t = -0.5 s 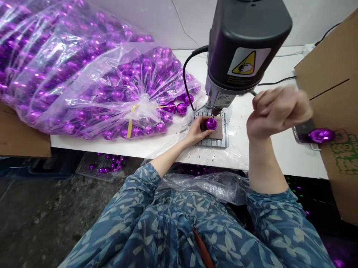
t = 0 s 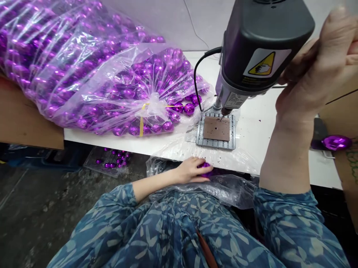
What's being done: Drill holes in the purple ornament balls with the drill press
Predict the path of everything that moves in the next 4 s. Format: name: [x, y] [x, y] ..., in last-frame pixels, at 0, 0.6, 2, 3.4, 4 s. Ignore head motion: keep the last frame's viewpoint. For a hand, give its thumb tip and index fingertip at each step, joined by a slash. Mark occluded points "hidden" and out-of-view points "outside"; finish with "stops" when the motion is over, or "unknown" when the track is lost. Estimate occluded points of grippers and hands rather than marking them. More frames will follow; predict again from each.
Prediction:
purple ornament ball: [189, 109] [189, 106] [216, 121] [218, 125] [219, 125]
drill press feed lever: hidden hidden [279, 83] [275, 88] [270, 93]
left hand: [207, 179]/[211, 167] [192, 110]/[193, 103] [217, 124]/[213, 116] [223, 132]/[217, 119] [224, 133]/[216, 121]
right hand: outside/[318, 58] outside/[314, 57] outside/[319, 56] [340, 32]/[312, 73] [332, 65]/[293, 96]

